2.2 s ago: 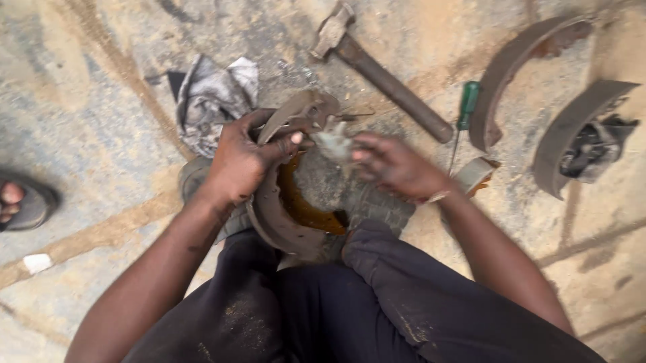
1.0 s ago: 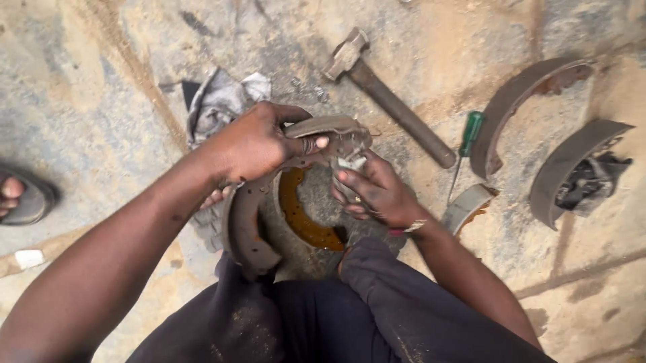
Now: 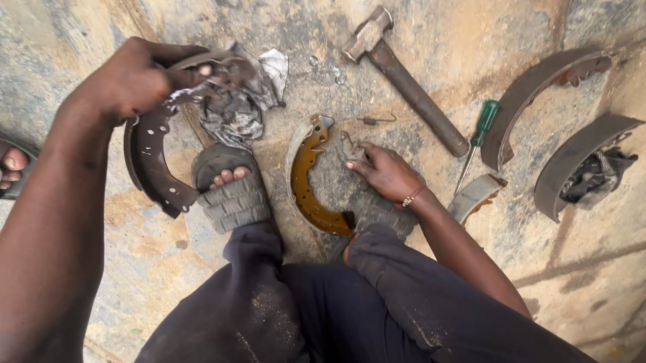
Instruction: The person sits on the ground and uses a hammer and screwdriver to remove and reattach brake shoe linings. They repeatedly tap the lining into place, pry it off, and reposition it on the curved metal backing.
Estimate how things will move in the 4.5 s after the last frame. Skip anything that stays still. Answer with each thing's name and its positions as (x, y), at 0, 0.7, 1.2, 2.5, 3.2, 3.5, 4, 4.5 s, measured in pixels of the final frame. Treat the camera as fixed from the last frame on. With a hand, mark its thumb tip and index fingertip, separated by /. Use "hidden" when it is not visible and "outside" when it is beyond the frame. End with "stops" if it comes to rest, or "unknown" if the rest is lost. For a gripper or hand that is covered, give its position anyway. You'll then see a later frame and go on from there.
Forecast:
worn dark brown brake shoe: (153, 113) (139, 106) stops
yellow brake shoe with grey lining: (300, 182) (300, 192) (296, 204) (290, 198) (276, 193) (274, 182) (298, 183) (323, 179)
grey metal adjuster lever: (352, 151) (345, 152) (351, 172) (347, 176) (324, 188) (323, 183) (336, 186) (352, 176)
left hand: (197, 84)/(201, 60) (307, 153)/(301, 123) (322, 176)/(322, 141) (333, 177)/(342, 124) (314, 169)/(311, 131) (323, 157)/(318, 114) (363, 150)/(353, 126) (379, 125)/(361, 110)
right hand: (350, 168)/(362, 152) (345, 164)/(350, 141) (349, 184)/(351, 162) (347, 180)/(345, 164) (333, 65)/(319, 54) (331, 70)/(325, 69) (363, 155)/(365, 152) (373, 144)/(374, 136)

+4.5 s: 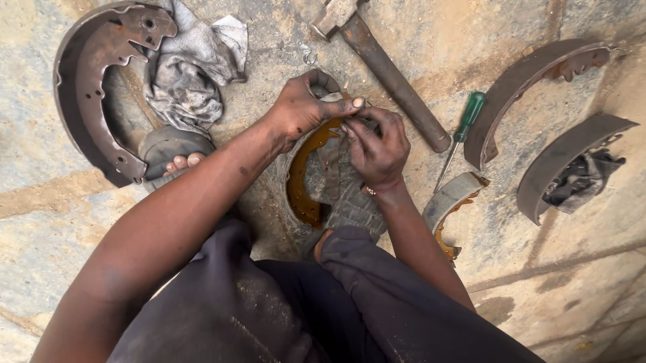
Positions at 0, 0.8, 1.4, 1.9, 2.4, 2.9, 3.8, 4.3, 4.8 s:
yellow brake shoe with grey lining: (297, 163) (292, 171) (292, 171) (292, 171) (287, 168) (220, 170) (245, 160) (249, 159) (252, 158)
grey metal adjuster lever: (328, 161) (326, 166) (326, 164) (329, 164) (324, 162) (281, 168) (300, 162) stops
small silver horseshoe clip: (309, 56) (309, 56) (309, 56) (309, 56) (306, 63) (303, 69) (303, 107) stops
left hand: (356, 107)/(337, 92) (357, 113)/(335, 97) (352, 111)/(332, 95) (357, 116)/(336, 98) (346, 113)/(328, 95) (272, 118)/(256, 105) (297, 109)/(282, 101) (298, 107)/(283, 97) (300, 108)/(286, 97)
right hand: (349, 127)/(350, 118) (350, 129)/(354, 124) (353, 128)/(357, 117) (355, 123)/(361, 110) (346, 126)/(357, 111) (310, 79)/(313, 65) (302, 124)/(307, 111) (299, 125)/(302, 111) (298, 123)/(306, 107)

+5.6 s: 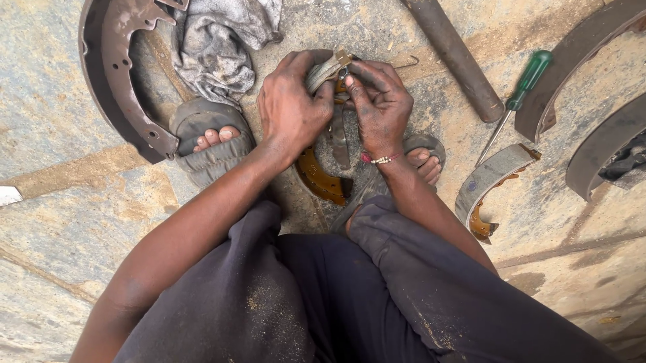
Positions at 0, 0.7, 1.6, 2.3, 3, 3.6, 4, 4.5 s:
yellow brake shoe with grey lining: (305, 146) (306, 144) (360, 152) (360, 152) (360, 152) (338, 121) (342, 106) (318, 111)
grey metal adjuster lever: (338, 131) (335, 132) hidden (353, 136) (353, 136) (340, 128) (339, 130) (331, 121)
small sledge hammer: (438, 30) (438, 30) (438, 30) (438, 30) (438, 30) (438, 30) (454, 66) (488, 37)
small silver horseshoe clip: (343, 73) (344, 73) (397, 137) (395, 109) (396, 100) outside stops
left hand: (322, 85)/(325, 57) (327, 78)/(323, 53) (352, 161)/(361, 150) (371, 110)/(373, 104) (370, 99)/(370, 93) (319, 48)/(312, 38) (318, 49)/(308, 37) (323, 70)/(310, 56)
right hand: (350, 81)/(351, 64) (347, 77)/(351, 70) (399, 137)/(413, 132) (387, 124)/(391, 106) (396, 107)/(395, 95) (438, 20)/outside (442, 97)/(458, 68) (472, 73)/(470, 55)

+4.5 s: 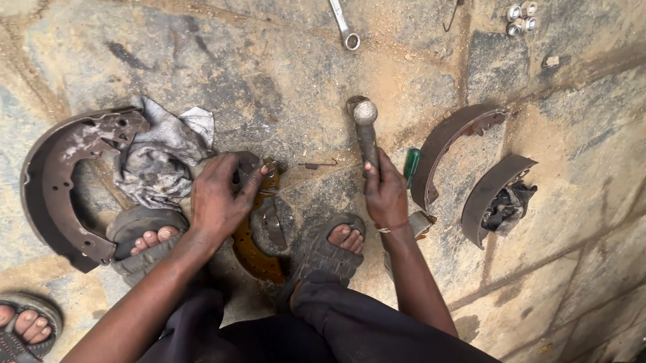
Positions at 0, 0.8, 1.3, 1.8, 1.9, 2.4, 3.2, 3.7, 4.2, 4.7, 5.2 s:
yellow brake shoe with grey lining: (243, 222) (233, 242) (242, 247) (251, 245) (245, 248) (253, 241) (224, 262) (220, 270) (221, 264) (217, 261) (229, 257)
grey metal adjuster lever: (272, 214) (276, 217) (278, 218) (278, 219) (272, 218) (280, 216) (277, 223) stops
small sledge hammer: (368, 146) (396, 153) (394, 150) (379, 142) (359, 134) (389, 156) (384, 172) stops
small silver horseshoe clip: (353, 111) (353, 111) (353, 111) (353, 111) (353, 111) (353, 111) (279, 191) (269, 183) stops
left hand: (261, 178)/(250, 169) (261, 172)/(248, 163) (258, 170)/(249, 162) (250, 175)/(241, 166) (247, 178)/(239, 169) (249, 186)/(236, 181) (257, 191)/(249, 182) (267, 188)/(256, 172) stops
right hand: (369, 166)/(368, 153) (382, 171)/(384, 149) (380, 169)/(385, 146) (369, 162)/(373, 145) (361, 156)/(366, 143) (374, 152)/(387, 137) (298, 185)/(300, 180) (279, 182)/(287, 178) (284, 182)/(284, 175) (284, 181)/(284, 175) (278, 184)/(285, 174)

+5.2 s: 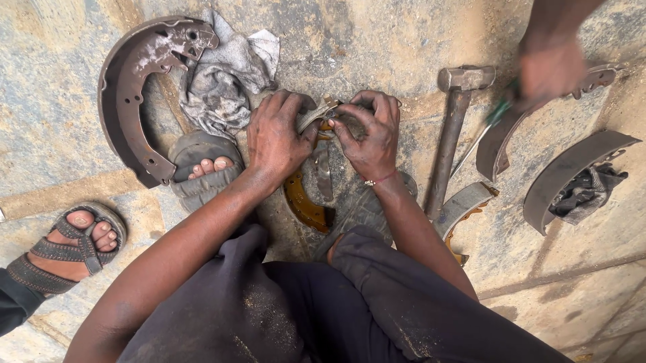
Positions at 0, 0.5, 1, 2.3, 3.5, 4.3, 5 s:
yellow brake shoe with grey lining: (293, 178) (294, 176) (294, 178) (294, 175) (301, 167) (304, 165) (304, 156)
grey metal adjuster lever: (323, 166) (325, 164) (325, 166) (326, 163) (341, 165) (349, 164) (330, 148)
small silver horseshoe clip: (333, 113) (336, 120) (336, 112) (336, 109) hidden (357, 113) (356, 84)
left hand: (316, 127)/(309, 108) (319, 129)/(312, 106) (319, 123)/(309, 106) (325, 118)/(308, 105) (328, 129)/(330, 102) (340, 116)/(333, 101) (331, 108)/(341, 91)
right hand: (331, 123)/(341, 113) (340, 124)/(341, 129) (339, 122)/(341, 110) (337, 116)/(343, 109) (341, 143)/(342, 130) (358, 121)/(352, 123) (348, 94)/(343, 96)

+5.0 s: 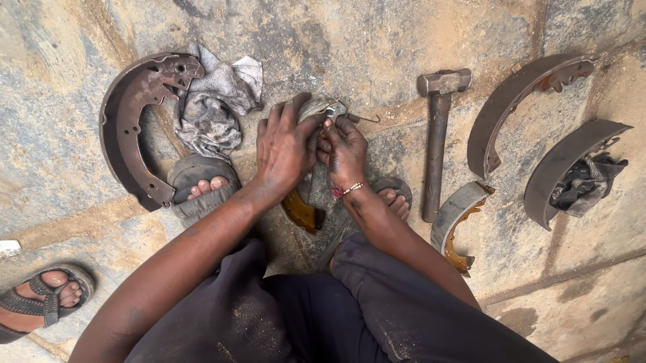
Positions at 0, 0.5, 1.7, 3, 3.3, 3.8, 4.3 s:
yellow brake shoe with grey lining: (290, 182) (284, 170) (282, 167) (289, 172) (292, 172) stops
grey metal adjuster lever: (316, 171) (307, 153) (318, 155) (328, 157) (331, 159) (340, 150) (342, 149)
small silver horseshoe clip: (329, 112) (328, 100) (330, 101) (347, 103) stops
left hand: (312, 135)/(320, 118) (311, 120)/(317, 99) (310, 117)/(314, 106) (324, 124)/(335, 108) (334, 120)/(335, 107) (341, 121)/(341, 106) (350, 149)/(343, 106)
right hand: (328, 120)/(325, 122) (337, 111)/(334, 106) (324, 114)/(326, 109) (350, 113)/(345, 111) (350, 114)/(346, 111) (366, 108)/(351, 102) (370, 110)/(355, 100)

